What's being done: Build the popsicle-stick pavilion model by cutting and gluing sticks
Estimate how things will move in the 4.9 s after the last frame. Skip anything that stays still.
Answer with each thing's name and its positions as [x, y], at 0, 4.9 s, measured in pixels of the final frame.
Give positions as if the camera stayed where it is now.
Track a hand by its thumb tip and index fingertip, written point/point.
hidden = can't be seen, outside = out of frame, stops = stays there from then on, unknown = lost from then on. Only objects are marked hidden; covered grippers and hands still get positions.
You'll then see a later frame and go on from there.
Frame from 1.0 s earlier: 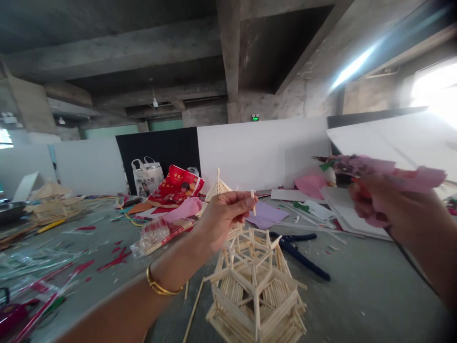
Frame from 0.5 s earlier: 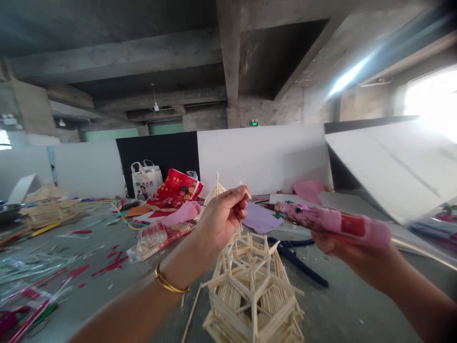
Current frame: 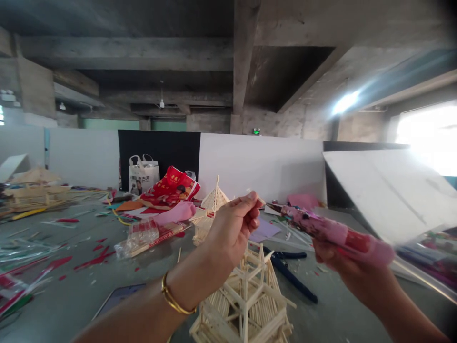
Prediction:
short wooden stick piece: [256, 198] [241, 243]
left hand: [257, 194]/[257, 200] [237, 253]/[232, 249]

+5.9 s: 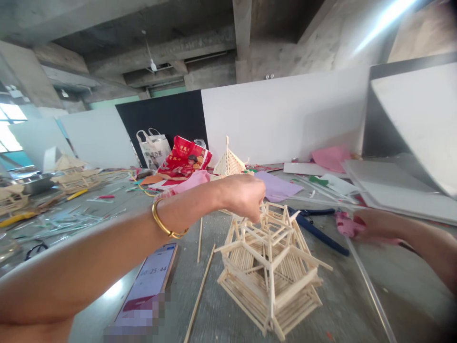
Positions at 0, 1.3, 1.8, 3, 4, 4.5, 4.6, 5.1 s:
pink hot glue gun: [350, 225] [369, 236] stops
left hand: [254, 217]/[248, 215] [255, 220]/[249, 217] [258, 221]/[250, 219] [256, 223]/[251, 220] [237, 237]/[235, 238] [257, 213]/[259, 212] [260, 215]/[259, 215] [260, 219]/[258, 222]
right hand: [356, 227]/[363, 229] [286, 231]/[277, 219] [280, 239]/[272, 221] [278, 244]/[266, 221] [318, 219]/[299, 192] [307, 221]/[290, 210] [300, 223]/[285, 212] [281, 241]/[274, 224]

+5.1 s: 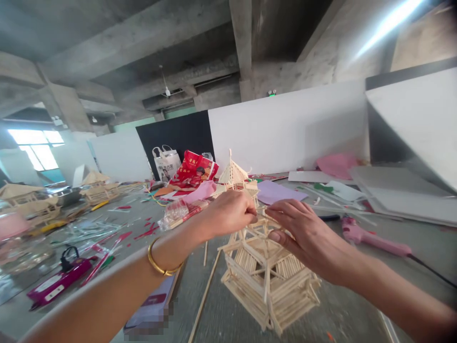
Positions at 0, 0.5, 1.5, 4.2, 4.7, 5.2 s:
long wooden stick: [204, 296] [204, 296] [204, 296] [225, 182] [265, 147] [261, 202]
right hand: [272, 235]/[268, 222] [271, 238]/[266, 224] [293, 218]/[281, 195] unknown

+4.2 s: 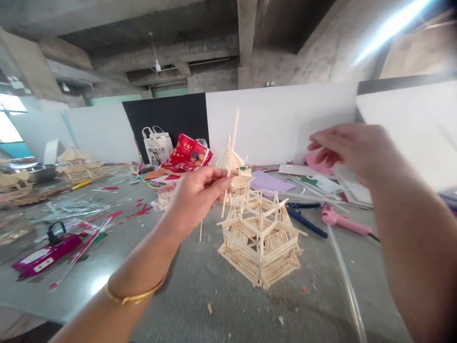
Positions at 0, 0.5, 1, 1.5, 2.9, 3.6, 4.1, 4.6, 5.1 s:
long wooden stick: [231, 162] [276, 130] [262, 184] [297, 165] [269, 170] [270, 126] [215, 119] [196, 199] [268, 166]
left hand: [230, 182]/[231, 181] [275, 160]/[274, 164] [268, 177]/[266, 178] [293, 185]/[293, 188] [272, 189]/[269, 191] [271, 111]/[268, 115] [226, 128]/[224, 138] [205, 198]/[203, 203] [276, 157]/[272, 161]

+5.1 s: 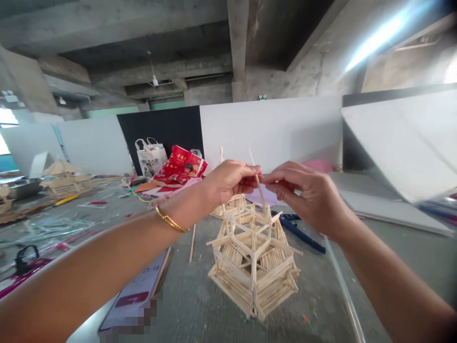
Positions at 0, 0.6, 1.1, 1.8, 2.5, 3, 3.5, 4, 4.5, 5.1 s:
long wooden stick: [258, 181] [250, 203] [250, 203] [251, 207] [251, 207] [252, 204] [262, 185] [224, 259] [245, 252] [247, 251]
left hand: [266, 172]/[262, 176] [255, 190]/[254, 190] [256, 192]/[255, 191] [257, 193]/[257, 193] [256, 195]/[254, 193] [258, 195]/[255, 192] [274, 177]/[272, 175] [235, 258]/[224, 241] [256, 244]/[248, 247] [257, 243]/[250, 242]
right hand: [273, 187]/[264, 185] [264, 194]/[260, 195] [265, 193]/[261, 195] [267, 198]/[264, 201] [266, 204]/[260, 207] [259, 206]/[249, 206] [283, 172]/[275, 168] [270, 177]/[261, 180] [266, 201]/[255, 205] [269, 204]/[258, 210]

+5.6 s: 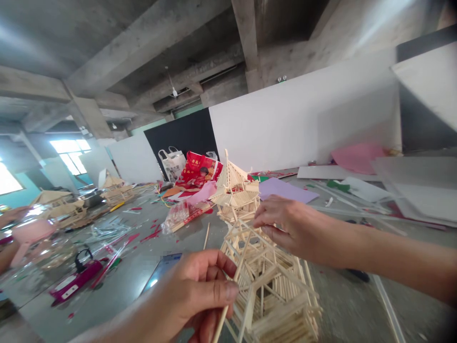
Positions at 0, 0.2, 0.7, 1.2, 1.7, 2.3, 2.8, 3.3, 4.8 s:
long wooden stick: [228, 297] [228, 301] [229, 305] [231, 309] [228, 309] [228, 311] [227, 313] [223, 317] outside
left hand: [242, 281]/[239, 278] [243, 283]/[241, 282] [245, 286]/[242, 287] [248, 287]/[244, 291] [245, 284]/[243, 286] [245, 278]/[242, 281] [247, 269]/[247, 282] [243, 264]/[251, 284] outside
right hand: [266, 227]/[254, 233] [264, 229]/[254, 236] [262, 242]/[252, 249] [270, 234]/[272, 244] [267, 239]/[258, 246] [260, 248]/[252, 257] [261, 250]/[259, 258] [263, 250]/[263, 256] outside

